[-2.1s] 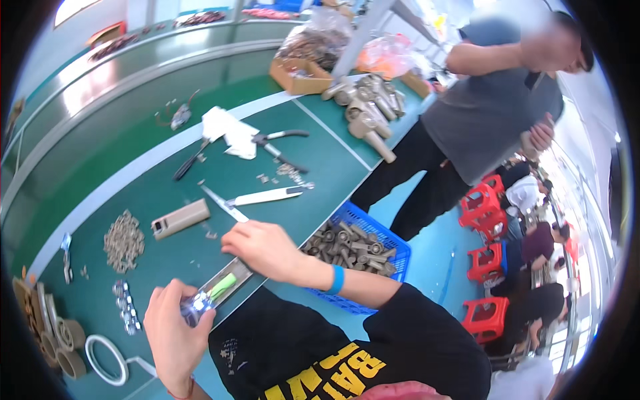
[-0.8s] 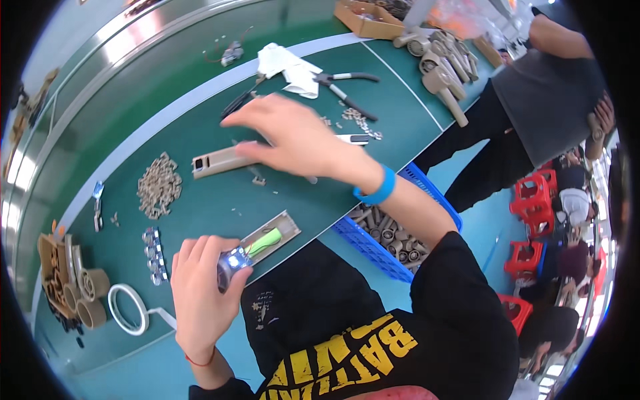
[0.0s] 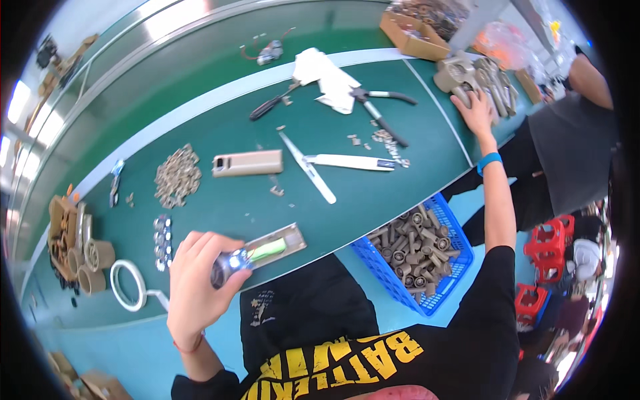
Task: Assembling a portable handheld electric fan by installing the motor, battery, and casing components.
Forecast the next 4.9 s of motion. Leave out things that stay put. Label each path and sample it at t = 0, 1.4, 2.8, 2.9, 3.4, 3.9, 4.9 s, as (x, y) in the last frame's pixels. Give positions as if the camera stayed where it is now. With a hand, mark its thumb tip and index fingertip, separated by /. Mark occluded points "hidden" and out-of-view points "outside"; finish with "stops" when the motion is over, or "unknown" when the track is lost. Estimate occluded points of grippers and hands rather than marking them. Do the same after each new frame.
left hand: (245, 273)/(237, 250) (249, 268)/(230, 238) (240, 271)/(233, 249) (238, 272)/(233, 250) (239, 268)/(234, 237) (240, 269)/(232, 249) (241, 269)/(232, 249)
right hand: (454, 100)/(468, 92) (283, 259)/(255, 247) (324, 195)/(323, 189) (327, 195)/(327, 189) (326, 194)/(326, 187) (329, 191)/(330, 187) (331, 190)/(331, 186)

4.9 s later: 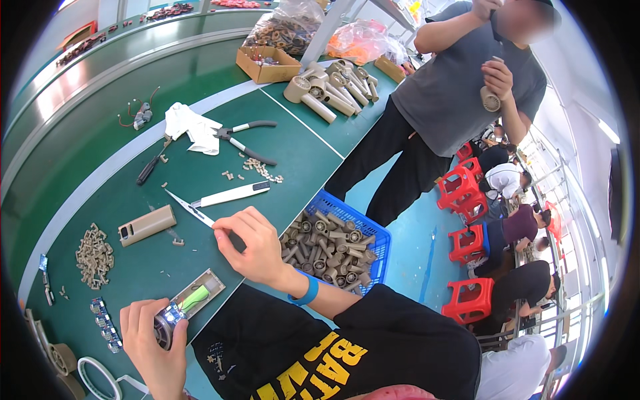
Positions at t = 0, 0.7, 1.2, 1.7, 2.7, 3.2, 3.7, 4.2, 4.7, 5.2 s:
black electric screwdriver: (495, 24) (495, 24) (495, 24) (495, 24) (495, 24) (495, 24) (495, 24) (495, 24) (495, 24) (237, 78)
left hand: (180, 330)/(163, 314) (179, 325)/(163, 308) (184, 324)/(168, 308) (193, 325)/(175, 309) (193, 322)/(175, 308) (189, 324)/(171, 308) stops
right hand: (221, 231)/(219, 227) (227, 228)/(223, 224) (206, 166)/(204, 159) (161, 96)/(161, 94) (163, 100)/(166, 94) (251, 86)/(258, 89) (299, 139)/(299, 135) (280, 207)/(276, 203) (286, 88)/(314, 70) (246, 74)/(256, 67)

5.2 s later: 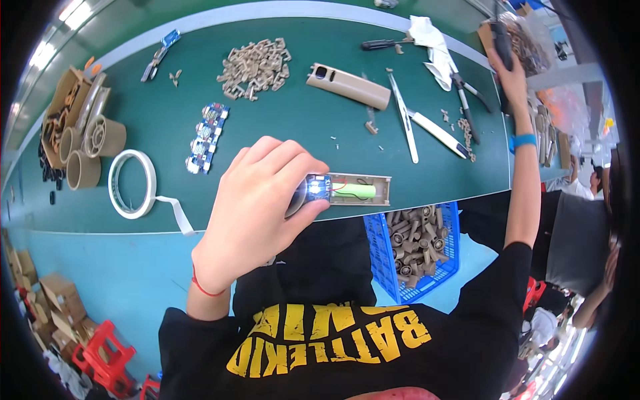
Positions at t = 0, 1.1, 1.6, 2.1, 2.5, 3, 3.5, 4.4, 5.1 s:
black electric screwdriver: (503, 55) (492, 171) (488, 198) (473, 194) (452, 157) (420, 161) (392, 162) (502, 102) (498, 116)
left hand: (315, 202)/(319, 176) (326, 207)/(334, 163) (352, 205)/(358, 195) (311, 201)/(320, 172) (311, 198)/(318, 171) (314, 195)/(317, 171) (319, 190)/(317, 166) (314, 199)/(317, 173) (311, 201)/(317, 161)
right hand: (490, 51)/(497, 52) (574, 190)/(552, 161) (558, 196)/(554, 214) (552, 207)/(532, 235) (561, 173)/(534, 178) (554, 275)/(456, 218) (562, 250)/(419, 155) (497, 78)/(496, 92) (363, 96)/(353, 69)

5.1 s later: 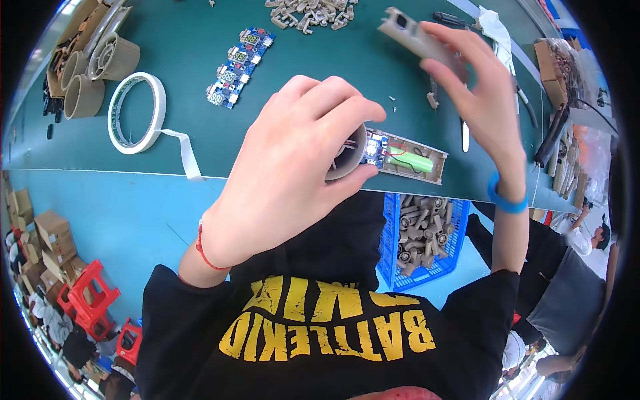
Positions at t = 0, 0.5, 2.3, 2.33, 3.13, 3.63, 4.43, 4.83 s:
beige handheld fan body: (382, 150) (379, 150) (350, 175) (350, 176) (370, 161) (334, 123) (347, 128) (358, 144)
beige handle cover: (420, 43) (446, 168) (392, 194) (393, 195) (386, 204) (335, 178) (345, 176) (352, 187)
small beige button piece: (432, 100) (432, 100) (432, 100) (432, 100) (432, 100) (437, 97) (347, 159) (356, 174)
left hand: (355, 165)/(378, 119) (355, 168)/(380, 121) (354, 200)/(362, 116) (353, 199)/(365, 118) (380, 220)/(348, 106) (343, 152)/(361, 159) (351, 190)/(362, 133) (361, 190)/(360, 148)
right hand: (431, 66)/(428, 34) (438, 188)/(444, 137) (390, 218)/(408, 181) (390, 220)/(407, 181) (373, 214)/(368, 194) (439, 107)/(442, 92) (365, 174)/(361, 150) (382, 188)/(372, 167)

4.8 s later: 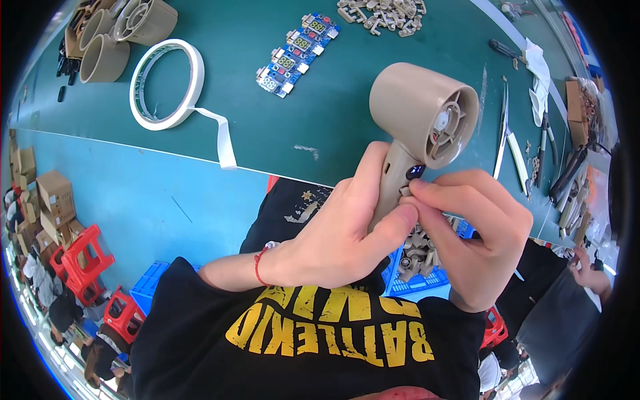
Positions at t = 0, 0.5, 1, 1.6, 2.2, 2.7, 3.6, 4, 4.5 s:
beige handheld fan body: (409, 158) (407, 171) (412, 175) (412, 173) (416, 176) (413, 175) stops
beige handle cover: (397, 200) (390, 203) (390, 212) (390, 218) stops
left hand: (408, 206)/(407, 161) (400, 205)/(400, 175) (411, 213)/(414, 179) (403, 200)/(419, 177) (415, 210)/(423, 180) (407, 201)/(424, 179) (410, 208)/(425, 179) (421, 214)/(426, 185) (419, 209)/(427, 183)
right hand: (425, 207)/(424, 187) (410, 214)/(421, 196) (413, 222)/(429, 192) (415, 220)/(425, 193) stops

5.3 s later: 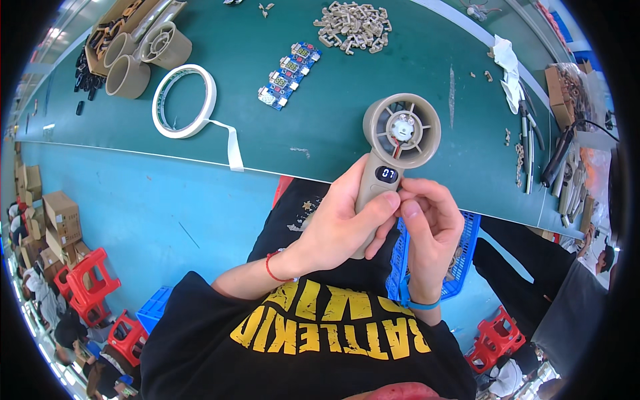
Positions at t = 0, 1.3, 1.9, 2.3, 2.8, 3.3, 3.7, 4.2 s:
beige handheld fan body: (387, 165) (401, 174) (401, 173) (401, 174) (397, 172) (391, 166) (388, 160) (401, 185)
beige handle cover: (372, 205) (388, 218) (388, 216) (388, 216) (385, 215) (383, 210) (382, 205) (433, 215)
small beige button piece: (377, 190) (395, 203) (395, 201) (395, 201) (390, 200) (388, 193) (387, 186) hidden
left hand: (395, 193)/(404, 175) (396, 227)/(406, 179) (392, 227)/(405, 173) (391, 228)/(405, 174) (389, 225)/(402, 170) (392, 217)/(401, 164) (395, 199)/(398, 161) (392, 232)/(366, 97)
right hand: (404, 207)/(405, 181) (407, 204)/(422, 179) (403, 203)/(423, 174) (405, 202)/(425, 174) (399, 200)/(418, 173) (399, 203)/(409, 174) (398, 210)/(408, 178) (396, 225)/(428, 164)

